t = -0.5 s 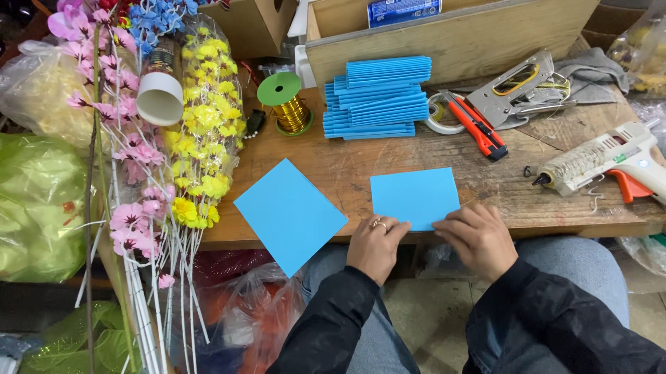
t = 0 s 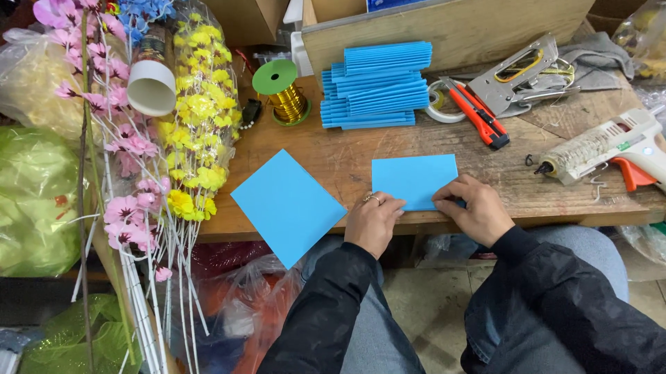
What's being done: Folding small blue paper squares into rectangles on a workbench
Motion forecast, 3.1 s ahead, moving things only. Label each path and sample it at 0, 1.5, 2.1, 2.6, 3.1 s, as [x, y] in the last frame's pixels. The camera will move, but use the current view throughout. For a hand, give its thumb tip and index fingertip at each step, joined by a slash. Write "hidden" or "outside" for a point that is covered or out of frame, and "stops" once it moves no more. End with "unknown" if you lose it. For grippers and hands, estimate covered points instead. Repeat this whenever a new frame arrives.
left hand: [401, 213]/[403, 208] [405, 214]/[402, 203] [453, 244]/[406, 200] [452, 250]/[407, 203] [441, 250]/[406, 202]
right hand: [439, 204]/[435, 198] [441, 195]/[434, 192] [440, 196]/[436, 190] [449, 200]/[436, 188] [433, 217]/[422, 199]

